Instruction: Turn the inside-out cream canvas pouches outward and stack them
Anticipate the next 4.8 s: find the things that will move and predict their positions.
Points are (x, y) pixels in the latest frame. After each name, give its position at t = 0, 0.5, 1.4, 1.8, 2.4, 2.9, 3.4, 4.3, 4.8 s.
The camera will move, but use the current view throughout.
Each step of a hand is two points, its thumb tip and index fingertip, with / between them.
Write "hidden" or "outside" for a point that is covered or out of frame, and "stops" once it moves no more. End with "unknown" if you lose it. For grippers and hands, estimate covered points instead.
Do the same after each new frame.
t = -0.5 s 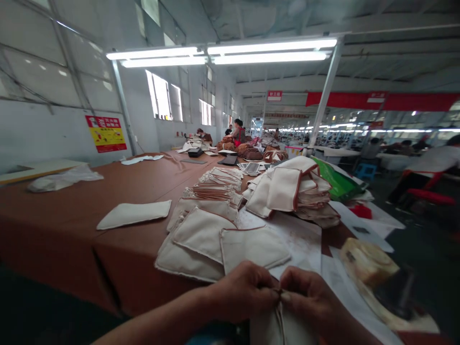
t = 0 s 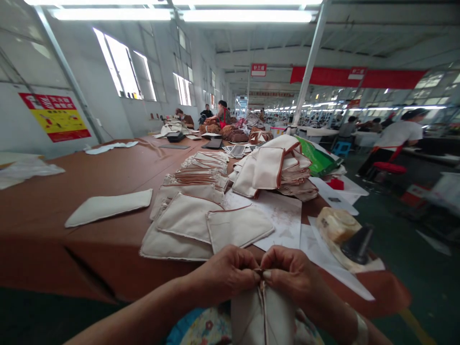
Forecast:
cream canvas pouch with brown trim: (262, 314) (263, 324) outside outside outside (220, 302) (271, 141) (273, 151) (273, 151)
cream canvas pouch with brown trim: (238, 228) (238, 228) (238, 228) (238, 228) (238, 228) (238, 228) (237, 229) (229, 272) (238, 314)
left hand: (265, 280)/(256, 289) (268, 273)/(252, 295) (281, 305)/(264, 317) (274, 308)/(255, 315) (260, 326)/(237, 335) unknown
right hand: (264, 275)/(265, 276) (275, 288)/(274, 299) (284, 299)/(293, 318) (284, 287)/(284, 318) (260, 317)/(273, 332) (222, 296)/(216, 287) (280, 164)/(278, 166) (240, 242)/(247, 246) (263, 281)/(261, 281)

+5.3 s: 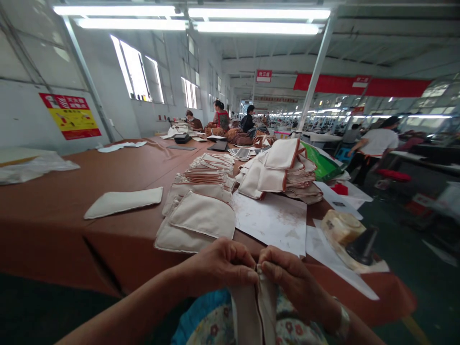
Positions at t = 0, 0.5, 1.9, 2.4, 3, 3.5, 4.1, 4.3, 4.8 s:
cream canvas pouch with brown trim: (255, 309) (266, 303) (267, 309) (266, 312) (267, 318) (269, 332) (271, 341) (275, 339) (274, 339)
left hand: (262, 281)/(257, 282) (257, 265)/(256, 278) (265, 272)/(262, 284) (255, 273)/(253, 277) (269, 272)/(260, 284) (267, 296)/(267, 303) (277, 291)/(269, 299) (277, 291)/(270, 299) (278, 295)/(270, 303)
right hand: (262, 265)/(266, 278) (266, 256)/(273, 274) (277, 250)/(275, 276) (263, 279)/(267, 285) (263, 279)/(273, 286) (272, 290)/(271, 299) (294, 295)/(278, 285) (290, 272)/(288, 299) (284, 292)/(299, 310)

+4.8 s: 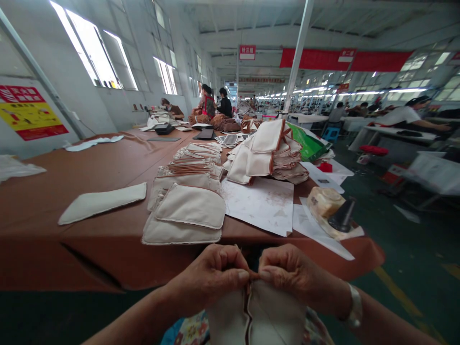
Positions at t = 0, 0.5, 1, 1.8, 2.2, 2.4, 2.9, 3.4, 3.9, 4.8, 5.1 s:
cream canvas pouch with brown trim: (255, 313) (254, 307) (251, 306) (250, 315) (244, 312) (243, 314) (244, 309) (242, 310) (244, 315) (238, 326) (232, 327)
left hand: (253, 276)/(249, 283) (249, 268)/(243, 275) (246, 268)/(241, 274) (250, 279)/(245, 284) (242, 274)/(237, 279) (240, 277)/(236, 280) (245, 281)/(234, 275) (239, 270)/(249, 273) (238, 275)/(241, 281) (240, 284)/(237, 289) (239, 277)/(244, 279)
right hand: (259, 273)/(275, 286) (264, 253)/(264, 272) (266, 260)/(262, 261) (266, 275)/(261, 285) (259, 266)/(251, 269) (251, 275)/(245, 277) (254, 270)/(249, 275) (247, 279)/(243, 255) (241, 284)/(233, 260) (242, 291)/(232, 249) (251, 296)/(235, 244)

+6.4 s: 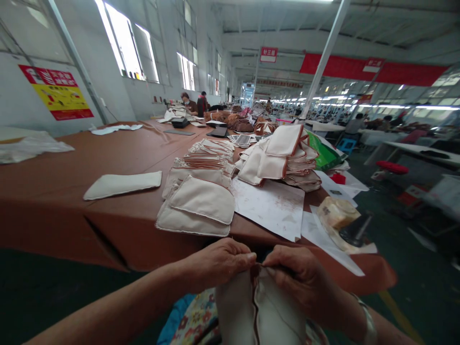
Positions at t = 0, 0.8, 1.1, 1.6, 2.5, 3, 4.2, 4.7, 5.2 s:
cream canvas pouch with brown trim: (259, 309) (261, 316) (264, 322) (268, 319) (266, 309) (315, 286) (243, 302) (255, 284) (266, 277)
left hand: (264, 258)/(255, 278) (266, 261)/(260, 285) (272, 277)/(254, 292) (274, 280)/(258, 292) (268, 268)/(248, 279) unknown
right hand: (273, 273)/(264, 279) (280, 283)/(265, 281) (282, 297)/(265, 287) (268, 277)/(287, 294) (274, 268)/(291, 285) (322, 226)/(311, 215) (279, 270)/(267, 260) (270, 253)/(269, 263) (268, 251)/(271, 260)

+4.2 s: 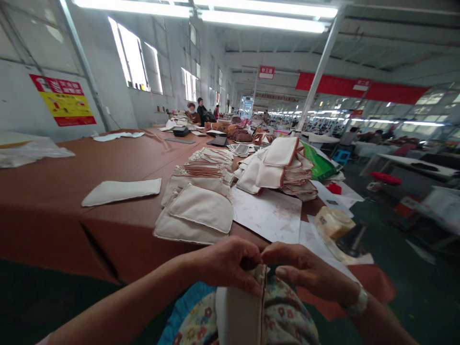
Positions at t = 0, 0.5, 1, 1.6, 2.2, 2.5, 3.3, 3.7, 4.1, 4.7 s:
cream canvas pouch with brown trim: (243, 307) (254, 290) (265, 284) (266, 286) (268, 289) (270, 291) (263, 296) (269, 298) (267, 298) (271, 303)
left hand: (263, 302)/(259, 278) (267, 265)/(264, 273) (269, 261)/(263, 269) (265, 266)/(262, 267) (268, 264)/(266, 267) (270, 265)/(267, 268) (271, 273)/(269, 278) (264, 281)/(268, 288) (268, 275)/(265, 282) (264, 280)/(263, 287)
right hand: (277, 275)/(266, 266) (269, 260)/(267, 270) (267, 258)/(270, 267) (268, 260)/(271, 269) (268, 263)/(272, 269) (269, 264)/(273, 271) (277, 277)/(269, 280) (281, 276)/(282, 279) (274, 275)/(275, 277) (270, 264)/(276, 273)

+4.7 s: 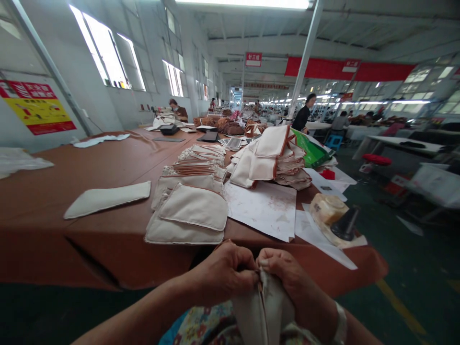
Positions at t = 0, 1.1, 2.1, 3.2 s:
cream canvas pouch with brown trim: (262, 308) (253, 310) (263, 318) (265, 326)
left hand: (255, 284)/(254, 290) (252, 260)/(255, 288) (265, 290)/(256, 299) (275, 299)/(254, 305)
right hand: (260, 265)/(267, 274) (260, 277)/(258, 284) (268, 273)/(268, 290) (273, 290)/(277, 298)

